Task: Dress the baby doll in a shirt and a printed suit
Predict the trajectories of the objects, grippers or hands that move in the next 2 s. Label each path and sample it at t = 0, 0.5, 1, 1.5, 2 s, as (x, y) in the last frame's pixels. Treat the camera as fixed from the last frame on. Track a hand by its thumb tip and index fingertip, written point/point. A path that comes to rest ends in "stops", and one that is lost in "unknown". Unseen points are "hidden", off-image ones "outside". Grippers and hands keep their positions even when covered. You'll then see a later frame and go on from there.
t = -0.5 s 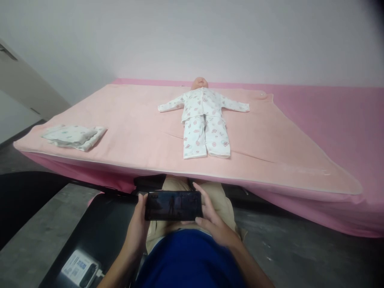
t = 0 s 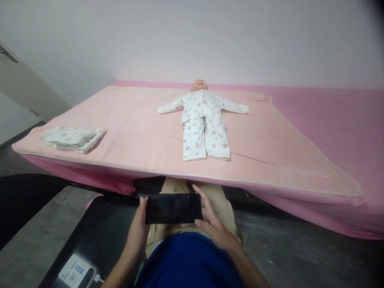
left hand: (146, 196)/(159, 195) (148, 196)/(161, 196) (154, 199)/(162, 195) (175, 208)/(167, 199) (168, 206)/(165, 198)
right hand: (195, 219)/(197, 186) (194, 216)/(197, 186) (195, 212)/(196, 188) (196, 207)/(197, 191) (199, 205)/(196, 190)

